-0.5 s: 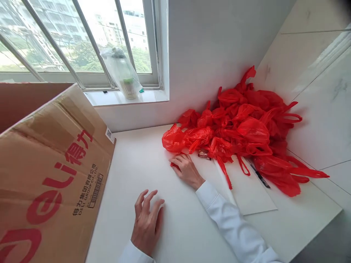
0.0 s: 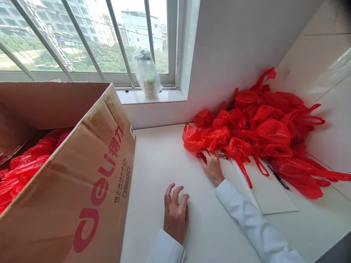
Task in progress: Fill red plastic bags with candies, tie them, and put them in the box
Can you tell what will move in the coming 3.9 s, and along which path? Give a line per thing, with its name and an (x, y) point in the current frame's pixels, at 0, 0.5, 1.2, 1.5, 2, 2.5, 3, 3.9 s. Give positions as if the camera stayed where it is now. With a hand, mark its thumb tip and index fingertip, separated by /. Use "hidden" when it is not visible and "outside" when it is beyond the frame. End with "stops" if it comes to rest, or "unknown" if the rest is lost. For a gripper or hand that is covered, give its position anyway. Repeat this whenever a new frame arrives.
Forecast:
white notebook: (266, 190) (266, 190) (263, 183) (244, 192) (233, 195) (227, 196) (212, 181) (209, 177)
black and clear pen: (278, 177) (278, 177) (278, 177) (278, 177) (283, 170) (287, 193) (230, 184) (228, 182)
black pen cap: hidden hidden hidden hidden hidden hidden (214, 196) (216, 214)
left hand: (182, 202)/(189, 201) (181, 197)/(188, 198) (181, 193)/(185, 193) (207, 211)/(212, 199) (228, 240)/(228, 206) (233, 250)/(215, 205) (221, 231)/(201, 193) (216, 219)/(213, 218)
right hand: (200, 157)/(199, 153) (202, 156)/(206, 149) (252, 189)/(252, 182) (235, 217)/(229, 202) (285, 175)/(284, 168) (286, 192)/(282, 184) (220, 192)/(221, 192) (215, 183)/(211, 181)

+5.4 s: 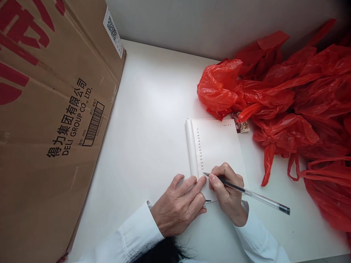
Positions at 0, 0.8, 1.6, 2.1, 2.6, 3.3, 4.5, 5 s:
black and clear pen: (247, 192) (253, 191) (250, 188) (255, 192) (250, 194) (246, 194) (249, 192) (250, 192)

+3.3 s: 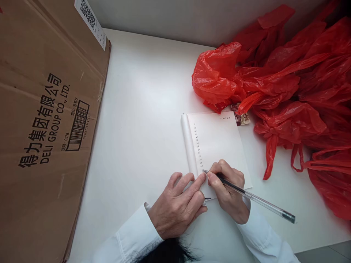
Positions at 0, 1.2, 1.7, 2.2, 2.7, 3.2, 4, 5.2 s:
white notebook: (215, 150) (215, 148) (215, 149) (216, 148) (213, 149) (218, 157) (218, 157) (267, 187)
black and clear pen: (248, 194) (250, 192) (251, 191) (248, 193) (254, 188) (301, 244) outside hidden
black pen cap: (207, 199) (207, 198) (207, 198) (207, 199) (206, 198) (189, 193) (192, 227) hidden
left hand: (204, 205)/(197, 203) (204, 203)/(197, 202) (203, 204)/(197, 203) (204, 205)/(196, 204) (204, 203)/(197, 203) (193, 194)/(193, 196) (185, 212)/(192, 218) (215, 198)/(219, 167)
right hand: (211, 174)/(215, 184) (213, 172)/(215, 181) (213, 172)/(215, 182) (211, 172)/(214, 182) (214, 172)/(219, 181) (244, 192)/(228, 204) (210, 216)/(172, 215) (240, 149)/(239, 138)

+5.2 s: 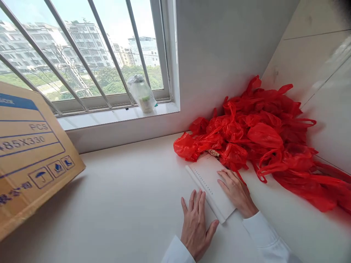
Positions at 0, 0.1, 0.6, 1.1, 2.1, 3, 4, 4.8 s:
white notebook: (213, 186) (216, 184) (236, 183) stops
red plastic bag with candies: (234, 156) (234, 156) (237, 153) (245, 155) (193, 196) (175, 199) (183, 204) (181, 208)
left hand: (215, 221)/(206, 193) (219, 218)/(210, 193) (214, 207)/(211, 192) (215, 207)/(203, 189) (176, 192)/(181, 186) (177, 183)/(178, 185) (169, 217)/(166, 211) (169, 202)/(170, 201)
right hand: (220, 179)/(217, 172) (221, 179)/(219, 172) (228, 161)/(235, 145) (253, 151)/(250, 145) (203, 179)/(197, 174) (184, 187)/(185, 186) (202, 184)/(206, 185) (196, 187)/(204, 191)

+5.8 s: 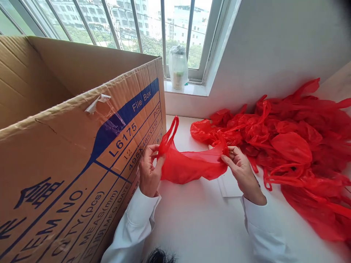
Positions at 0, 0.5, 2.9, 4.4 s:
red plastic bag with candies: (191, 164) (193, 165) (194, 176) (191, 174)
left hand: (163, 155)/(162, 148) (199, 169)/(196, 166) (177, 165)/(187, 161) unknown
right hand: (223, 154)/(222, 150) (216, 166)/(213, 165) (203, 172)/(198, 175) (199, 171)/(194, 167)

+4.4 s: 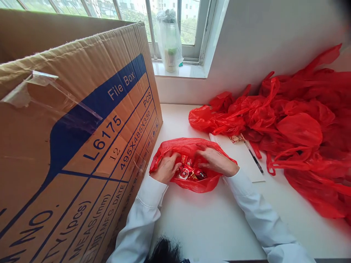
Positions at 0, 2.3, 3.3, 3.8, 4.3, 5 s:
red plastic bag with candies: (191, 166) (180, 165) (189, 168) (188, 169) (187, 169) (188, 172)
red wrapped candy: hidden (204, 127) (182, 152) (184, 152) hidden hidden
right hand: (199, 163)/(193, 158) (220, 115)/(216, 114) (218, 138)/(214, 135) (211, 152)/(203, 148) (220, 169)/(211, 156) (233, 172)/(220, 159)

